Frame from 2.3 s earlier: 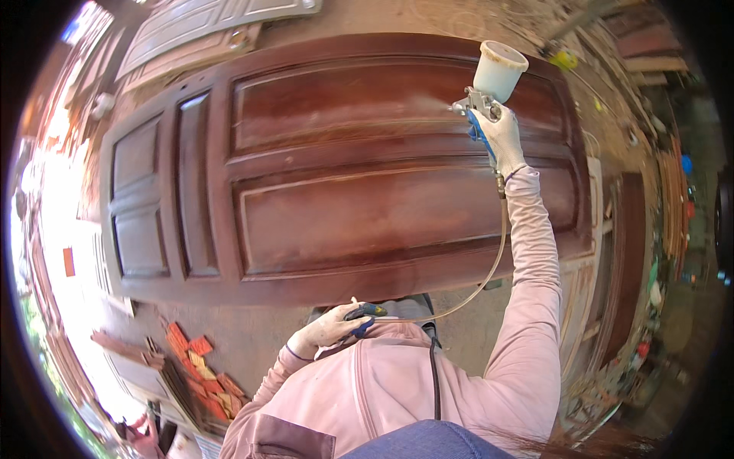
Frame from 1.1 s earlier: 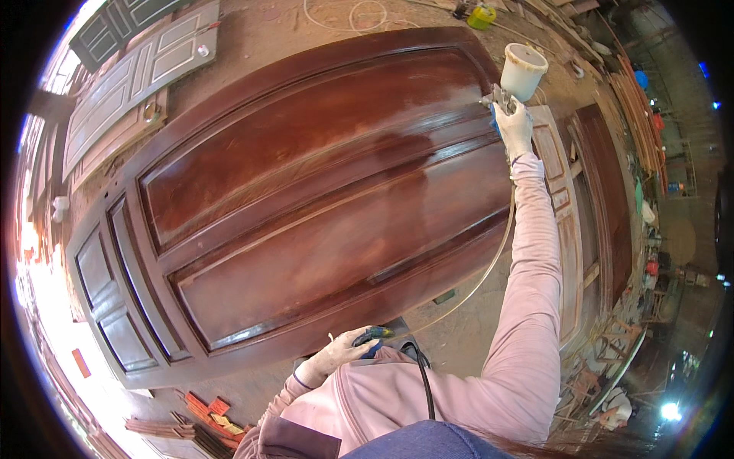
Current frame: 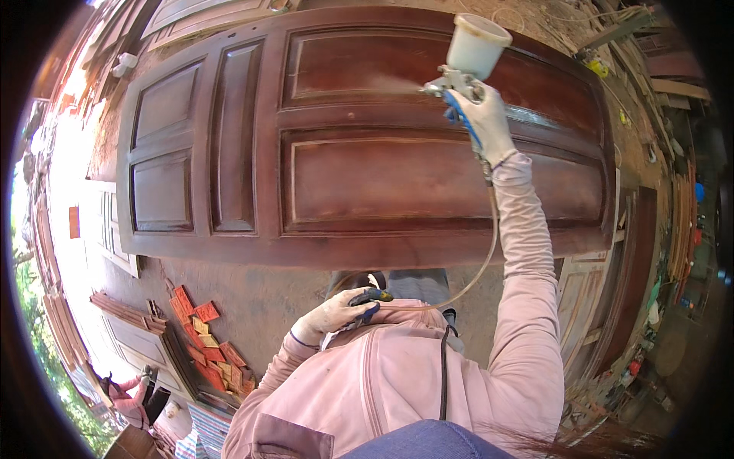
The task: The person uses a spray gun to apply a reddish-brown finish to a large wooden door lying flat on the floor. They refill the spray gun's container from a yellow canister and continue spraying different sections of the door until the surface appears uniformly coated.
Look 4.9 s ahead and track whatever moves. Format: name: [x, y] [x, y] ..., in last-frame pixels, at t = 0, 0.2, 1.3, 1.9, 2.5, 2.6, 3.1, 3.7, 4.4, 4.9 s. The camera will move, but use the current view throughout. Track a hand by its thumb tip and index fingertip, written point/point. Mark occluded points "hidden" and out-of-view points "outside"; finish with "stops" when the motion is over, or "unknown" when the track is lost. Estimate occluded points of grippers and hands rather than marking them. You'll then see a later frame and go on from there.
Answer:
spray gun with white cup: [464, 78] [383, 65] outside [371, 165] [432, 219] [435, 222] [434, 222] [416, 227] [415, 246] [440, 180]
thin translucent air hose: [482, 271] [446, 268] [434, 225] [311, 281] [329, 284] [330, 283] [326, 269] [314, 261] [326, 297] [362, 347]
left hand: [377, 306]/[386, 297] [375, 308]/[382, 299] [366, 291]/[375, 277] [306, 184]/[336, 164] [381, 190]/[399, 189] [389, 191]/[406, 193] [409, 210]/[404, 190] [383, 203]/[394, 202] [383, 224]/[399, 228] [310, 269]/[308, 264]
right hand: [449, 90]/[447, 79] [369, 74]/[367, 71] [292, 18]/[297, 3] [370, 192]/[367, 164] [453, 259]/[459, 245] [456, 264]/[464, 249] [457, 285]/[470, 273] [442, 273]/[455, 270] [419, 287]/[434, 261] [418, 209]/[415, 175]

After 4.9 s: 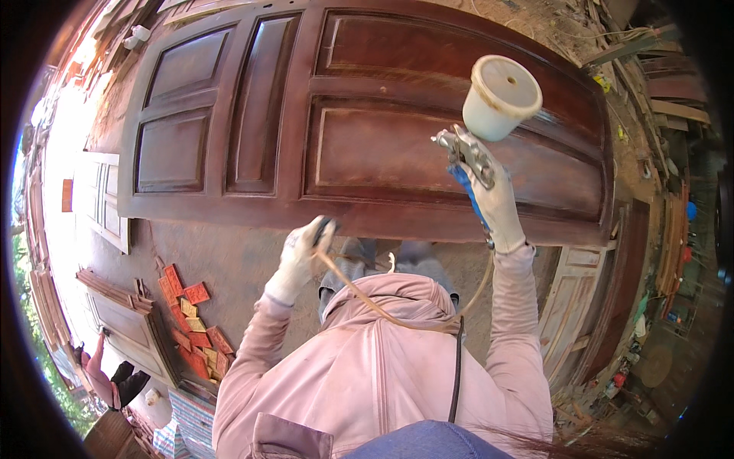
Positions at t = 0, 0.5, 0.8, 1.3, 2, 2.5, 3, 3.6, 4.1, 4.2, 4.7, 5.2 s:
spray gun with white cup: [476, 142] [410, 103] [401, 77] [559, 135] [635, 181] [574, 135] [404, 93] [584, 174] [622, 201] [616, 201] [528, 162] [456, 145]
thin translucent air hose: [384, 314] [375, 322] [398, 314] [488, 316] [556, 276] [537, 285] [457, 298] [528, 310] [548, 298] [544, 304] [498, 321] [465, 326]
left hand: [335, 230]/[332, 225] [338, 269]/[332, 269] [358, 259]/[349, 262] [404, 257]/[394, 256] [485, 276]/[483, 261] [426, 275]/[420, 267] [364, 291]/[357, 289] [441, 281]/[440, 272] [480, 290]/[481, 276] [475, 289]/[475, 275] [400, 308]/[397, 300] [386, 311]/[380, 304]
right hand: [455, 167]/[453, 137] [392, 111]/[387, 104] [386, 82]/[383, 84] [549, 137]/[547, 135] [624, 175]/[629, 175] [563, 139]/[560, 137] [398, 105]/[392, 99] [574, 178]/[573, 172] [613, 198]/[619, 197] [607, 199]/[612, 197] [516, 171]/[514, 159] [446, 155]/[441, 149]

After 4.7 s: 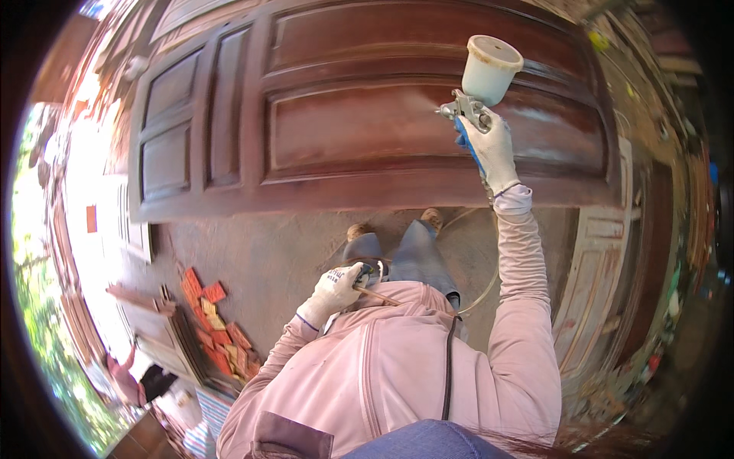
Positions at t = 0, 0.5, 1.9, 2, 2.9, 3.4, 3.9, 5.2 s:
spray gun with white cup: [474, 104] [380, 102] [436, 136] [407, 132] [599, 169] [623, 178] [460, 156] [645, 191]
thin translucent air hose: [479, 298] [438, 304] [452, 321] [446, 317] [525, 317] [543, 311] [461, 337] [558, 315]
left hand: [363, 284]/[360, 275] [348, 287]/[345, 281] [342, 299]/[342, 287] [335, 300]/[334, 290] [426, 292]/[427, 280] [441, 293]/[444, 277] [345, 312]/[347, 299] [464, 300]/[467, 290]
right hand: [460, 116]/[457, 105] [370, 115]/[368, 110] [429, 151]/[429, 131] [393, 149]/[391, 128] [585, 170]/[589, 168] [611, 179]/[618, 174] [445, 172]/[443, 164] [630, 189]/[639, 188]

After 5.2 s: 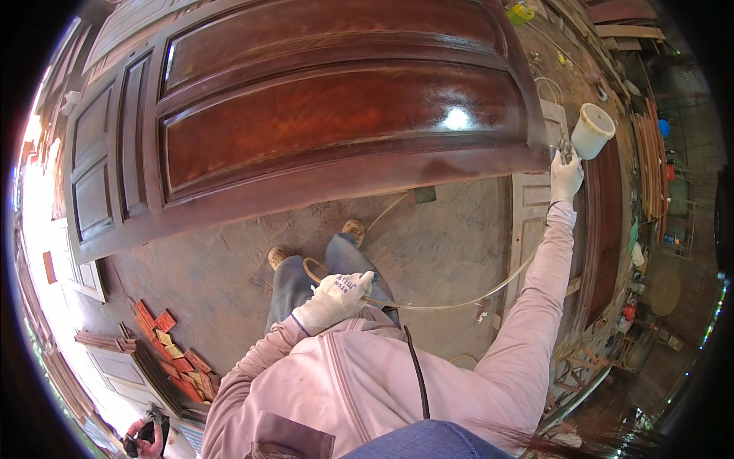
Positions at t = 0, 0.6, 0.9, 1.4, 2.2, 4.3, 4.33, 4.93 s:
spray gun with white cup: [575, 149] [428, 130] [216, 147] [292, 168] [581, 181] [585, 210] [583, 211] [460, 243]
thin translucent air hose: [479, 299] [407, 348] [355, 334] [376, 343] [488, 316] [485, 331] [484, 333] [400, 375]
left hand: [364, 296]/[366, 285] [280, 313]/[286, 300] [250, 329]/[250, 317] [258, 323]/[259, 309] [377, 313]/[379, 302] [385, 335]/[388, 322] [385, 336]/[388, 323] [291, 360]/[291, 347]
right hand: [555, 149]/[567, 146] [414, 143]/[416, 140] [210, 166]/[216, 156] [281, 184]/[286, 177] [562, 181]/[573, 177] [570, 207]/[578, 203] [568, 208]/[576, 205] [441, 253]/[446, 243]

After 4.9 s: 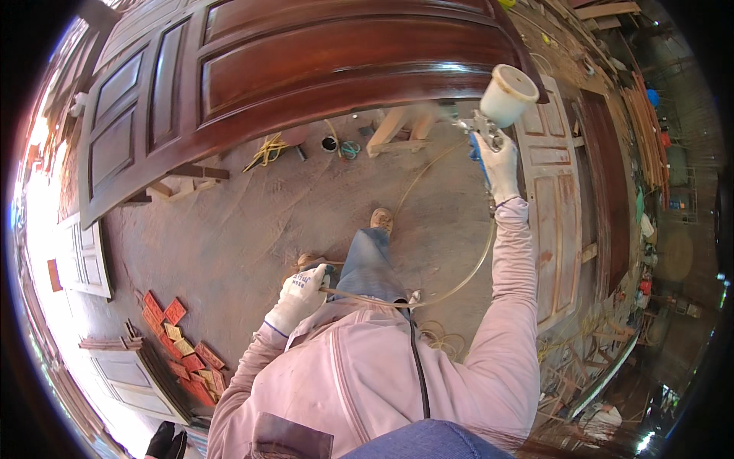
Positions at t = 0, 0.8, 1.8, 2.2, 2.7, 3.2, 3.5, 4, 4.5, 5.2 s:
spray gun with white cup: [489, 122] [249, 139] [528, 121] [275, 206] [138, 329] [99, 266] [89, 225] [87, 173] [66, 132] [86, 95]
thin translucent air hose: [454, 290] [346, 330] [496, 274] [304, 296] [215, 391] [155, 344] [128, 309] [82, 257] [63, 209] [83, 210]
left hand: [326, 289]/[326, 272] [286, 319]/[284, 306] [387, 233]/[377, 209] [251, 230]/[274, 207] [131, 333]/[134, 327] [93, 278]/[95, 268] [94, 233]/[98, 222] [86, 190]/[95, 180] [85, 178]/[89, 176] [101, 163]/[107, 157]
right hand: [475, 132]/[476, 127] [242, 153]/[239, 142] [519, 128]/[518, 121] [292, 241]/[274, 212] unknown

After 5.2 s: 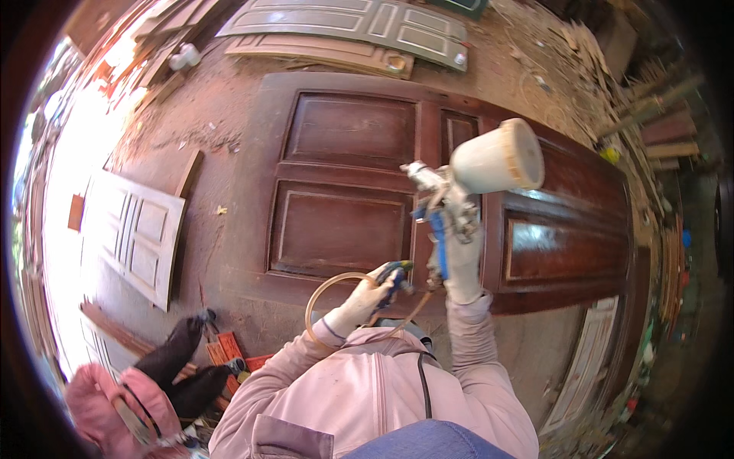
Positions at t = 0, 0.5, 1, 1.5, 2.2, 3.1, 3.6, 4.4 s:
spray gun with white cup: [454, 192] [392, 69] [309, 58] [454, 77] [458, 85] [426, 80] [430, 102] [442, 118]
thin translucent air hose: [310, 316] [368, 272] [338, 225] [444, 254] [459, 260] [431, 272] [439, 294] [413, 326]
left hand: [392, 279]/[397, 270] [244, 309]/[244, 303] [277, 297]/[279, 290] [355, 310]/[356, 293] [347, 311]/[348, 311] [330, 312]/[331, 308] [326, 314]/[327, 312] [307, 314]/[309, 313]
right hand: [439, 207]/[441, 184] [376, 79]/[376, 73] [297, 62]/[299, 60] [442, 80]/[442, 80] [448, 91]/[449, 87] [414, 84]/[415, 85] [418, 110]/[422, 100] [425, 127]/[430, 114]

